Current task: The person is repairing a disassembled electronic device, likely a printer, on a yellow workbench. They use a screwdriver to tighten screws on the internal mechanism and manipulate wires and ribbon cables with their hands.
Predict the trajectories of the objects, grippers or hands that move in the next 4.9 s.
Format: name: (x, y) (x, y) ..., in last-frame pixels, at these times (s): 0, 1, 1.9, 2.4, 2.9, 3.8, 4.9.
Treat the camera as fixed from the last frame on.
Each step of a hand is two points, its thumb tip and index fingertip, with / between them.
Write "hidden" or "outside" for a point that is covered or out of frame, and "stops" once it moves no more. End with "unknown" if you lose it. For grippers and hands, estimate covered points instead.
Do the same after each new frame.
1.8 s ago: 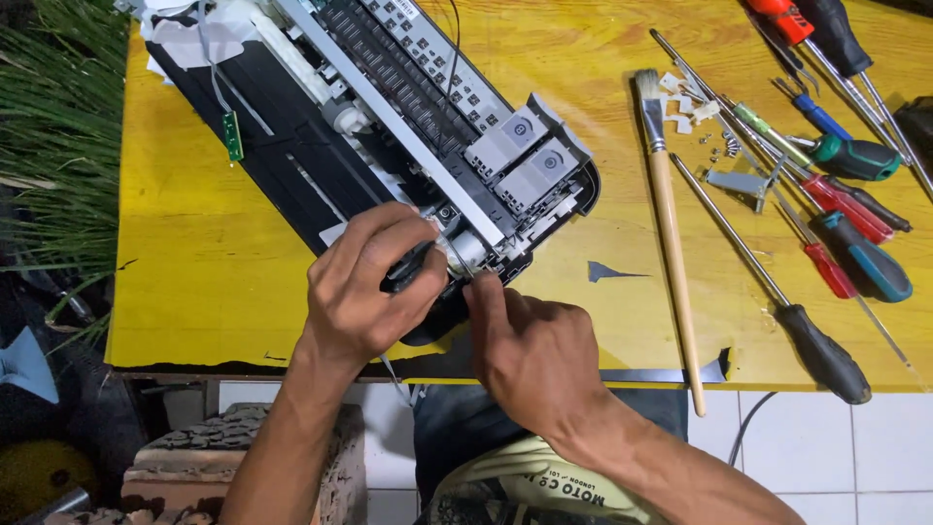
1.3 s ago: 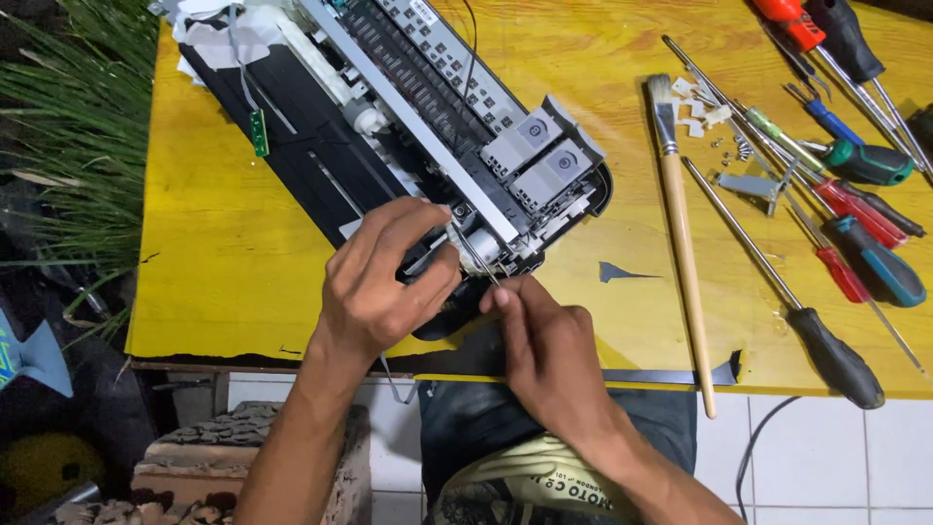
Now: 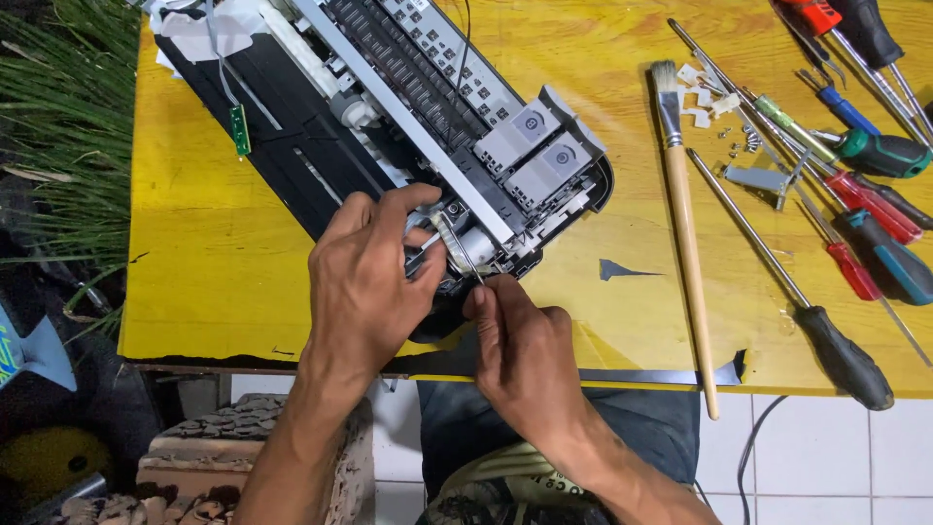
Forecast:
small clear-handled screwdriver: (477, 277) (462, 264) (587, 285) (511, 271) (478, 268) (605, 291) (486, 260)
long grey ribbon cable: (417, 260) (411, 257) (385, 248) (383, 248) (385, 251) (379, 245) (357, 248)
left hand: (432, 237)/(432, 192) (431, 244)/(430, 180) (398, 232)/(421, 230) (400, 230)/(421, 231) (391, 239)/(420, 234) (415, 224)/(419, 228) (392, 229)/(395, 228)
right hand: (478, 295)/(471, 317) (478, 275)/(454, 301) (593, 305)/(574, 308) (512, 296)/(512, 269) (479, 296)/(480, 274) (608, 316)/(602, 298) (501, 277)/(524, 309)

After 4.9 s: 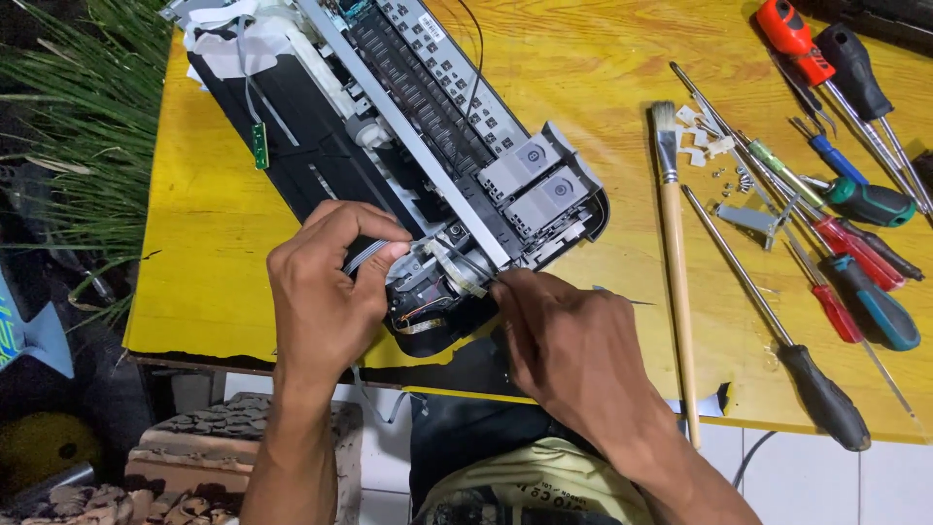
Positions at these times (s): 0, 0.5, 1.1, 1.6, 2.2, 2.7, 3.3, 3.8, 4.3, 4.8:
small clear-handled screwdriver: (485, 276) (457, 265) (484, 244) (629, 350) (595, 329) (583, 324) (610, 344) stops
long grey ribbon cable: (364, 257) (365, 259) (386, 269) (382, 255) (391, 254) (399, 253) (436, 236) (430, 237) (406, 232) (404, 223)
left hand: (399, 241)/(402, 240) (398, 239)/(404, 247) (412, 260)/(396, 264) (414, 255)/(414, 265) (432, 257)/(426, 249) (413, 248)/(412, 253) (415, 205)/(433, 209) (419, 208)/(436, 212) (427, 252)/(408, 262) (428, 244)/(423, 253)
right hand: (499, 293)/(519, 325) (468, 279)/(484, 283) (536, 266)/(523, 263) (629, 356)/(628, 342) (598, 331)/(597, 317) (585, 334)/(590, 311) (523, 287)/(527, 271) (449, 261)/(450, 241) (455, 256)/(470, 255) (461, 255)/(470, 258)

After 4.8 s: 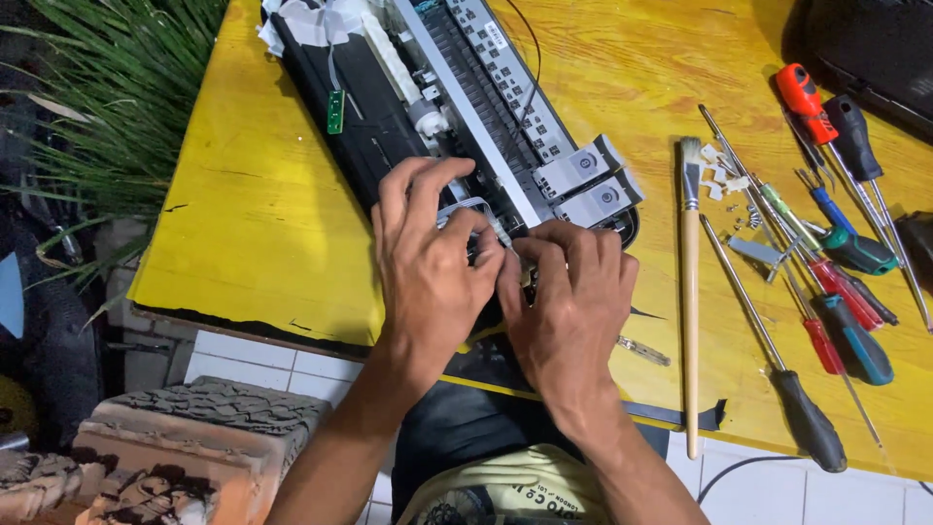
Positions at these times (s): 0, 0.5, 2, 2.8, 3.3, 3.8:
long grey ribbon cable: (464, 207) (452, 213) (406, 243) (399, 251) (388, 256) (369, 287)
left hand: (481, 231)/(476, 238) (462, 222)/(476, 229) (380, 172)/(377, 191) (347, 357)/(356, 356) (349, 369)/(356, 374) (343, 372)/(351, 357)
right hand: (513, 245)/(524, 247) (523, 236)/(535, 252) (505, 251)/(521, 241) (496, 205)/(504, 214) (544, 141)/(551, 154) (364, 438)/(384, 428)

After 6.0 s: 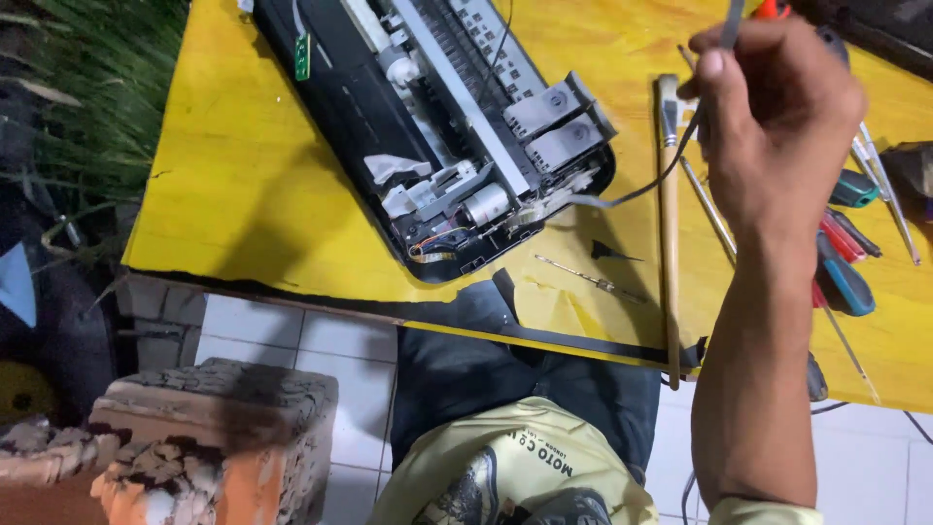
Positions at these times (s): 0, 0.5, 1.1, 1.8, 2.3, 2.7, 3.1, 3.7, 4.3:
long grey ribbon cable: (682, 146) (823, 88) (917, 142) (744, 223) (704, 276) (639, 362) (626, 355) (604, 203) (629, 328)
right hand: (703, 41)/(696, 55) (898, 51)/outside outside outside unknown

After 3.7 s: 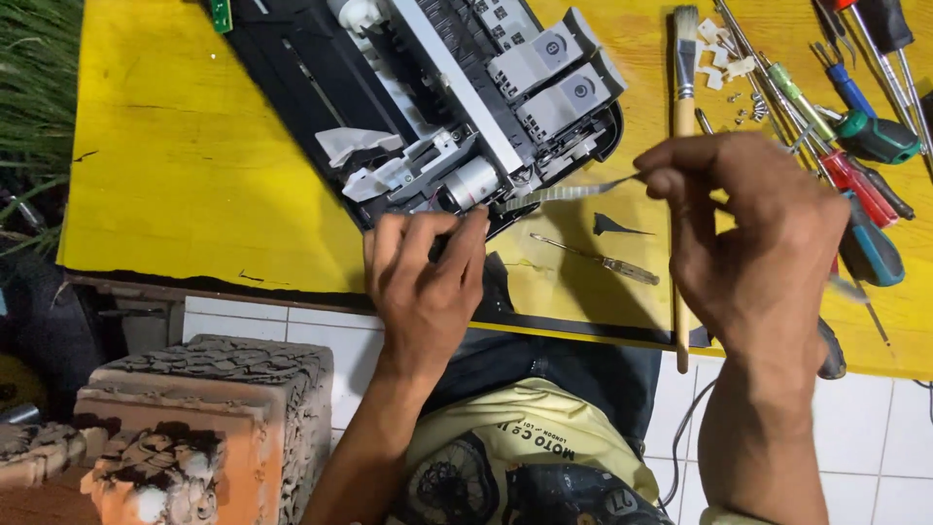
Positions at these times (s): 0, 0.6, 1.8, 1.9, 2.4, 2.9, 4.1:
long grey ribbon cable: (620, 182) (651, 321) (755, 312) (759, 312) (766, 327) (752, 332) (706, 160)
left hand: (479, 209)/(484, 213) (490, 203)/(493, 196) (490, 212)/(491, 205) (488, 210)/(492, 204) (491, 210)/(488, 202) (488, 210)/(489, 195) (423, 284)/(422, 265)
right hand: (663, 154)/(655, 169) (616, 239)/(621, 207) (559, 210)/(547, 172) (561, 216)/(547, 174) (567, 229)/(546, 171) (565, 236)/(549, 171) (784, 113)/(749, 122)

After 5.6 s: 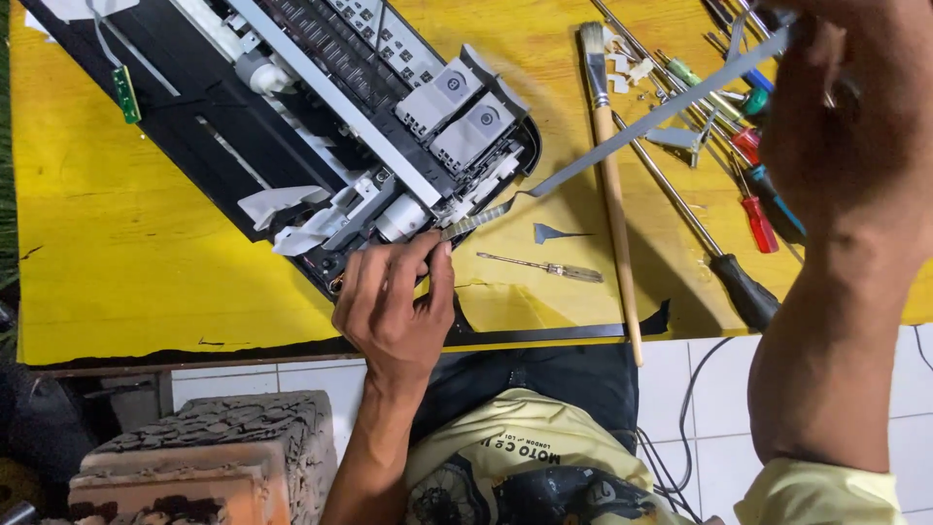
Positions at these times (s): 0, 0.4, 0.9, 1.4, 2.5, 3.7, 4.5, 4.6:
disassembled printer: (294, 99) (294, 99) (294, 99) (294, 99) (332, 100) (277, 191) (285, 206) (256, 207)
long grey ribbon cable: (671, 108) (674, 113) (711, 131) (715, 131) (465, 175) stops
left hand: (439, 238)/(435, 235) (434, 237)/(434, 240) (434, 243)/(436, 240) (434, 244)/(437, 241) outside (37, 263)/(46, 276) (78, 369)/outside (219, 348)/(124, 327)

